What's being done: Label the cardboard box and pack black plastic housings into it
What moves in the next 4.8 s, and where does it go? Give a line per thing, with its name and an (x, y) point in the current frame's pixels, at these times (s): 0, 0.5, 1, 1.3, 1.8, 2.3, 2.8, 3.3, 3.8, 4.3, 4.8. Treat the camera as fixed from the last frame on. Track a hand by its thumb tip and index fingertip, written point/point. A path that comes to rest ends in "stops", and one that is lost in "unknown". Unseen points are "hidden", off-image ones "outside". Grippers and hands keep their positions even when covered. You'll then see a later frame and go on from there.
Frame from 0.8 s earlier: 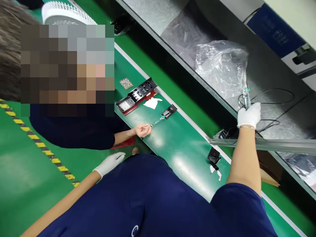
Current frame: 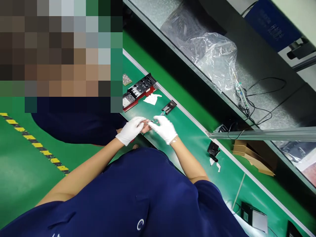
small thin circuit strip: hidden hidden (158, 120) (165, 129) (161, 136) (161, 143) hidden hidden hidden hidden hidden
left hand: (143, 124)/(146, 121) (144, 125)/(148, 124) (150, 123)/(152, 120) (162, 129)/(166, 127) (167, 135)/(165, 133) (163, 141)/(159, 144) (166, 140)/(162, 137) (162, 139)/(161, 138) (166, 139)/(163, 136) (164, 142)/(167, 130) (165, 144)/(166, 133)
right hand: (149, 123)/(152, 120) (147, 123)/(148, 125) (160, 119)/(162, 119) (170, 127)/(169, 126) (167, 134)/(167, 130) (164, 143)/(164, 139) (167, 137)/(165, 135) (164, 139)/(165, 136) (164, 138)/(167, 133) (168, 137)/(166, 137) (168, 136)/(168, 134)

